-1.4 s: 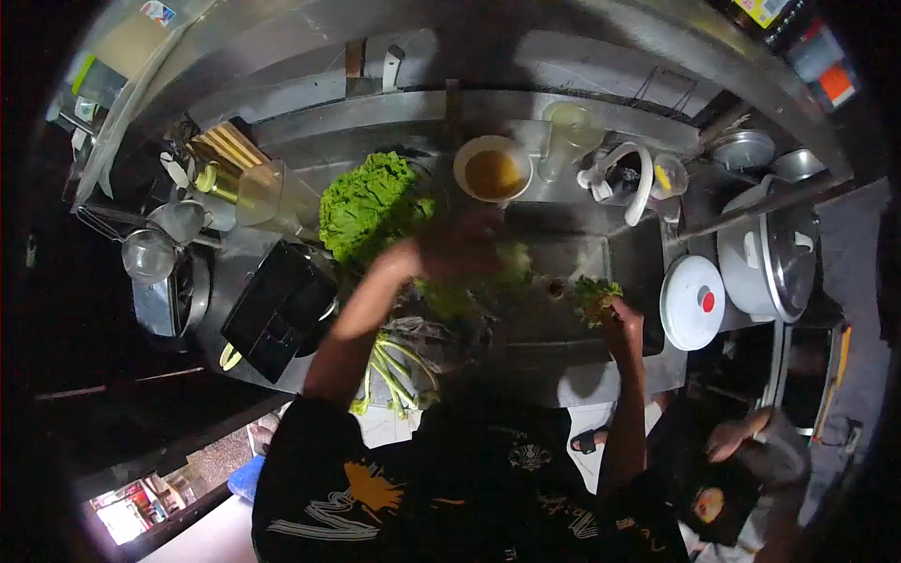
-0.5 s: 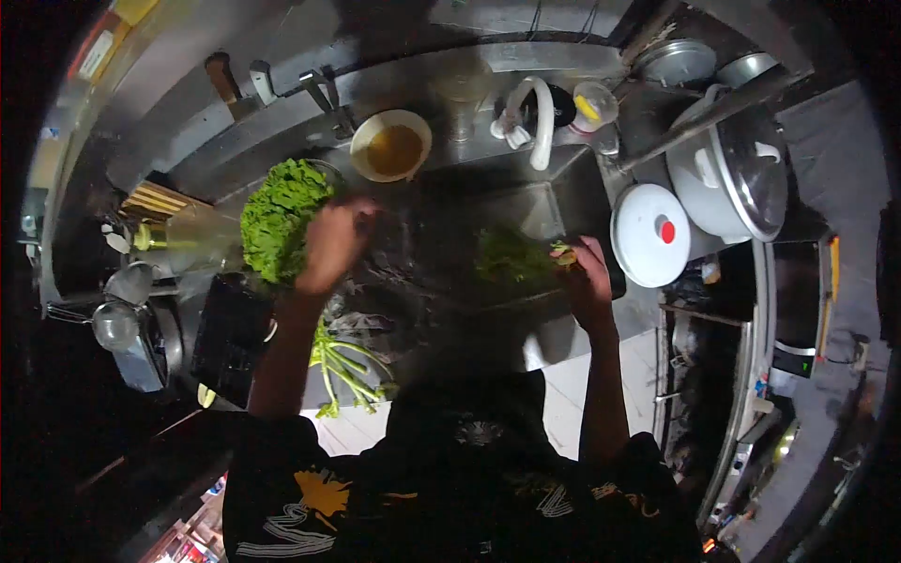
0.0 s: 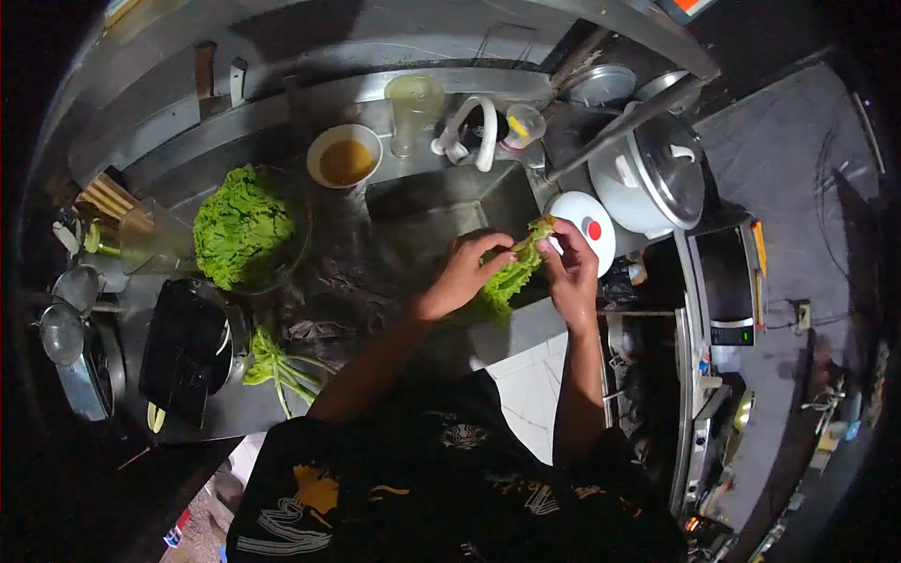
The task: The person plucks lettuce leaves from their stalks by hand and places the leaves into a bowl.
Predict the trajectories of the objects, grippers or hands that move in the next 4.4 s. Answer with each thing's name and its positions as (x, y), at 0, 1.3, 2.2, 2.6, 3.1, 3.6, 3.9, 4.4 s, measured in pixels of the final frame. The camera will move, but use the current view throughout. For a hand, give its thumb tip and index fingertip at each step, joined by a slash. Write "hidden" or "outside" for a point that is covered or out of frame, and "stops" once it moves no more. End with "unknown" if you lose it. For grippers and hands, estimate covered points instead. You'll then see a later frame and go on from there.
lettuce stalk: (518, 263) (501, 252) (500, 258) (493, 268) (445, 280) (475, 312) (478, 314) (517, 222)
lettuce leaf: hidden hidden (437, 243) (439, 251) (391, 242) (256, 198) (248, 196) hidden
left hand: (513, 260)/(511, 245) (500, 236)/(506, 217) (451, 228)/(448, 226) (438, 244)/(444, 230) (373, 264)/(368, 254) (255, 200)/(253, 192) (277, 221)/(286, 206) (365, 218)/(372, 199)
right hand: (539, 243)/(545, 224) (543, 228)/(536, 217) (471, 197)/(474, 204) (471, 212)/(477, 223) (426, 234)/(432, 244) (465, 267)/(469, 275) (474, 265)/(474, 275) (532, 219)/(539, 197)

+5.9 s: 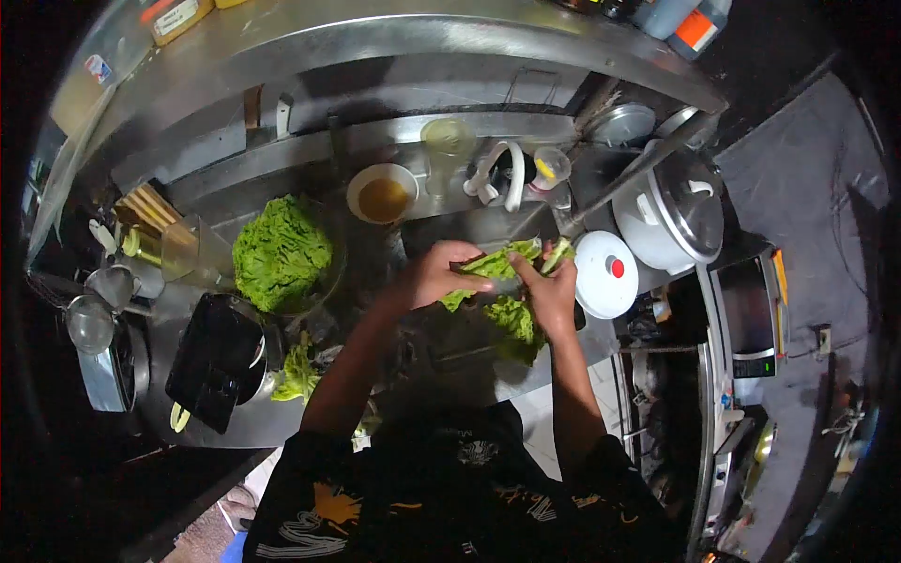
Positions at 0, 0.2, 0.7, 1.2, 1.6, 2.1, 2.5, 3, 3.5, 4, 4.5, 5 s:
lettuce stalk: (527, 298) (524, 300) (520, 306) (495, 312) (502, 306) (500, 307) (502, 314) (513, 259) (556, 265) (536, 288) (536, 311) (501, 299)
lettuce leaf: (486, 267) (474, 274) (469, 282) (445, 286) (453, 269) (329, 236) (299, 221) hidden hidden hidden hidden hidden
lettuce leaf: hidden hidden hidden hidden hidden hidden hidden hidden hidden hidden (463, 221) (456, 254)
left hand: (489, 281)/(486, 276) (463, 262)/(462, 264) (459, 262)/(461, 269) (415, 292)/(417, 270) (430, 258)/(429, 259) (325, 241)/(318, 222) (287, 225)/(279, 200) (328, 225)/(299, 185) (536, 294)/(528, 266) (523, 280)/(522, 266) (461, 212)/(460, 206) (453, 231)/(456, 228)
right hand: (512, 258)/(531, 262) (503, 263)/(524, 262) (494, 271)/(501, 273) (477, 275)/(484, 281) (484, 269)/(489, 275) (482, 272)/(480, 278) (490, 283)/(482, 286) (536, 257)/(530, 265) (582, 244)/(575, 250) (566, 269)/(562, 256) (542, 273)/(533, 272) (485, 270)/(506, 282)

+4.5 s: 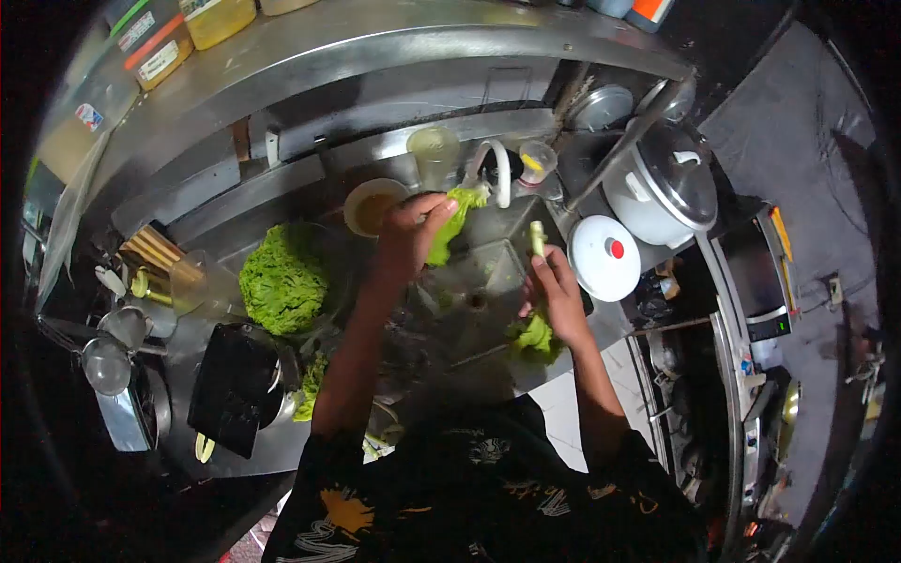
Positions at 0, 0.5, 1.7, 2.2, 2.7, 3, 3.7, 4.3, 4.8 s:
lettuce stalk: (536, 296) (501, 289) (528, 294) (536, 259) (528, 277) (525, 274) (527, 306) (526, 293) (521, 294)
lettuce leaf: (453, 218) (452, 251) (313, 274) hidden hidden hidden hidden hidden hidden
lettuce leaf: hidden hidden hidden hidden hidden hidden (489, 262) (327, 260) (309, 258)
left hand: (450, 209)/(449, 205) (446, 230)/(449, 227) (326, 274)/(335, 268) (505, 277)/(499, 262) (515, 269)/(511, 259) (506, 275)/(501, 269) (478, 262)/(478, 252) (304, 263)/(307, 258) (343, 264)/(346, 239)
right hand: (537, 258)/(529, 259) (481, 263)/(504, 272) (527, 279)/(523, 281) (561, 238)/(551, 247) (548, 261)/(552, 252) (544, 253)/(551, 250) (524, 254)/(521, 257) (528, 254)/(524, 260) (518, 266)/(520, 272)

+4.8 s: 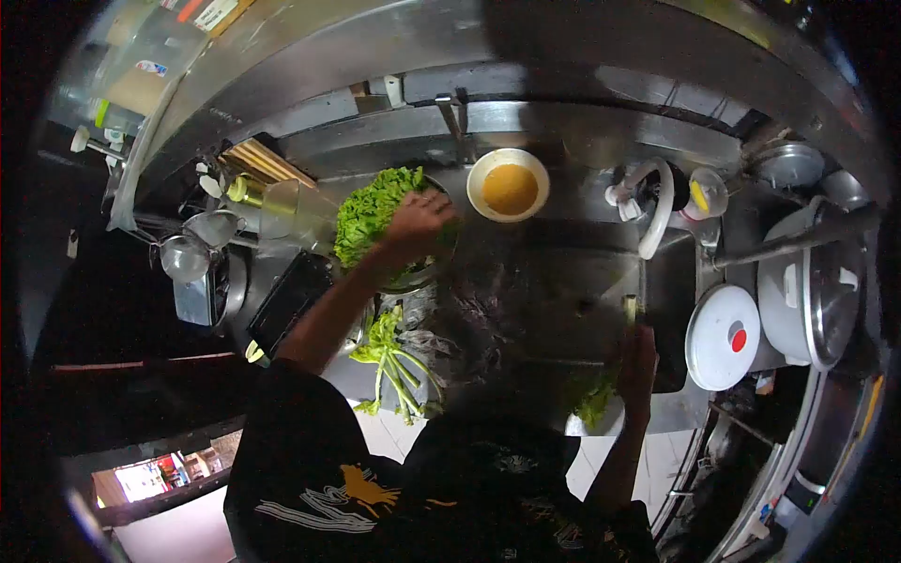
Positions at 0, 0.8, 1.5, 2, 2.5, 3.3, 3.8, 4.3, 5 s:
lettuce stalk: (614, 363) (632, 324) (650, 369) (659, 384) (663, 375) (610, 349) (604, 328) (617, 331) (642, 396)
lettuce leaf: hidden hidden hidden hidden (544, 370) (428, 214) (436, 209) (436, 209) hidden
left hand: (445, 243)/(456, 216) (427, 242)/(428, 230) (429, 226)/(425, 207) (604, 390)/(604, 374) (565, 364)/(574, 333) (416, 252)/(421, 245) (429, 238)/(414, 214) (497, 315)/(488, 291) (589, 377)/(589, 361)
right hand: (627, 332)/(627, 336) (650, 330)/(656, 330) (712, 370)/(709, 360) (684, 373)/(683, 371) (632, 377)/(649, 375) (611, 355)/(615, 350) (605, 335)/(610, 337) (642, 344)/(649, 334) (643, 402)/(651, 389)

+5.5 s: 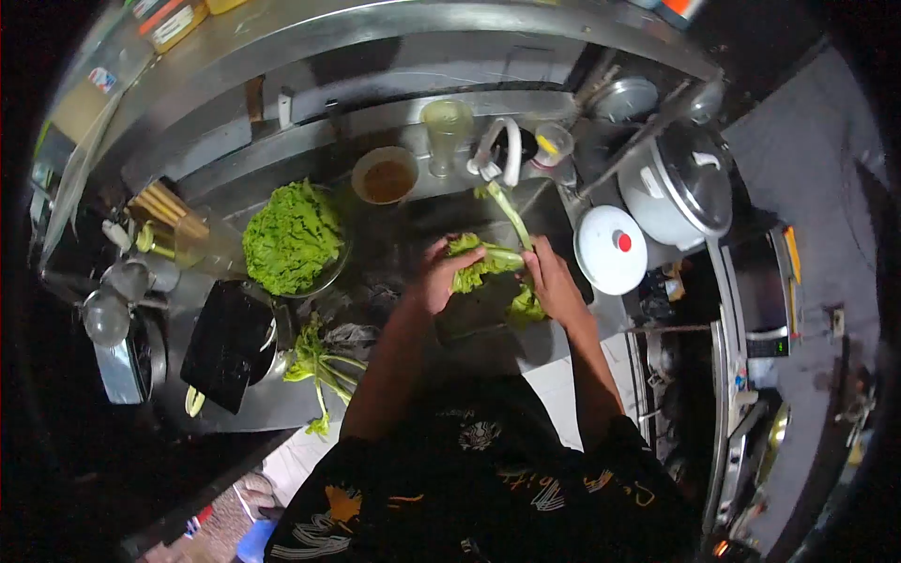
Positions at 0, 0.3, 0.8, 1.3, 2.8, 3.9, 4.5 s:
lettuce stalk: (522, 242) (552, 233) (518, 235) (544, 229) (517, 260) (509, 238) (544, 220)
lettuce leaf: (479, 260) (396, 236) (317, 216) hidden hidden hidden hidden
lettuce leaf: hidden hidden hidden hidden (448, 197) (321, 226) hidden
left hand: (472, 261)/(470, 242) (386, 242)/(388, 224) (312, 233)/(308, 210) (369, 220)/(346, 188) (436, 200)/(434, 193) (324, 233)/(317, 221) (466, 223)/(462, 203)
right hand: (527, 256)/(526, 246) (557, 232)/(550, 236) (519, 238)/(518, 239) (545, 230)/(548, 227) (509, 264)/(500, 250) (511, 218)/(506, 221) (564, 205)/(551, 206)

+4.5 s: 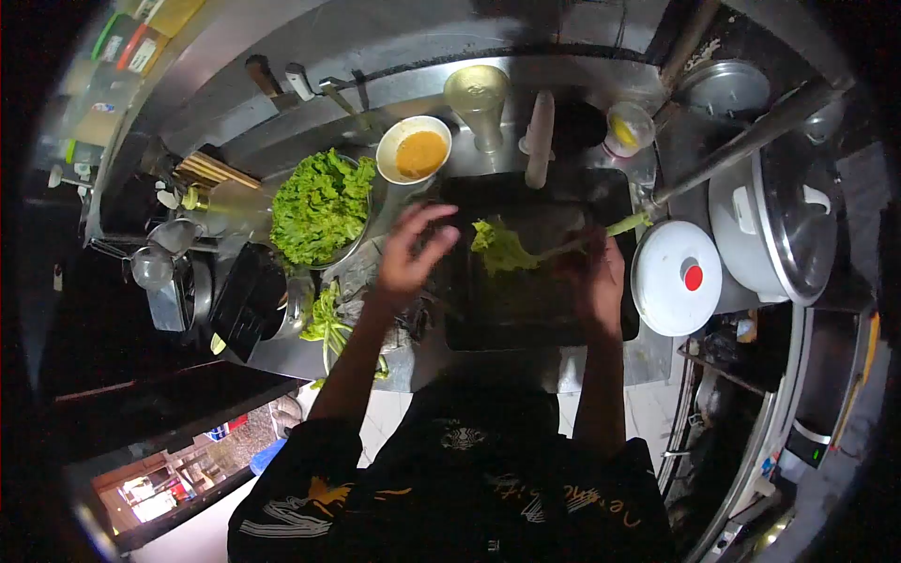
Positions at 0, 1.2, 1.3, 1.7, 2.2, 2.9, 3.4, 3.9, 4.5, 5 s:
lettuce stalk: (560, 248) (545, 299) (543, 292) (534, 296) (539, 236) (499, 256) (474, 280) (465, 295) (322, 314) (322, 314)
lettuce leaf: hidden (498, 252) (476, 234) (359, 218) (319, 228) hidden hidden hidden hidden hidden
left hand: (449, 239)/(449, 211) (496, 253)/(497, 247) (472, 223)/(475, 221) (353, 217)/(351, 208) (328, 230)/(316, 222) (449, 278)/(451, 246) (430, 288)/(422, 274) (352, 327)/(353, 322) (271, 477)/(269, 464) (288, 458)/(268, 419)
right hand: (594, 234)/(577, 229) (544, 260)/(537, 254) (528, 270)/(520, 269) (534, 295)/(535, 286) (554, 244)/(555, 235) (537, 242)/(543, 214) (524, 270)/(513, 252) (479, 291)/(486, 268) (383, 326)/(384, 322) (380, 289)/(396, 248)

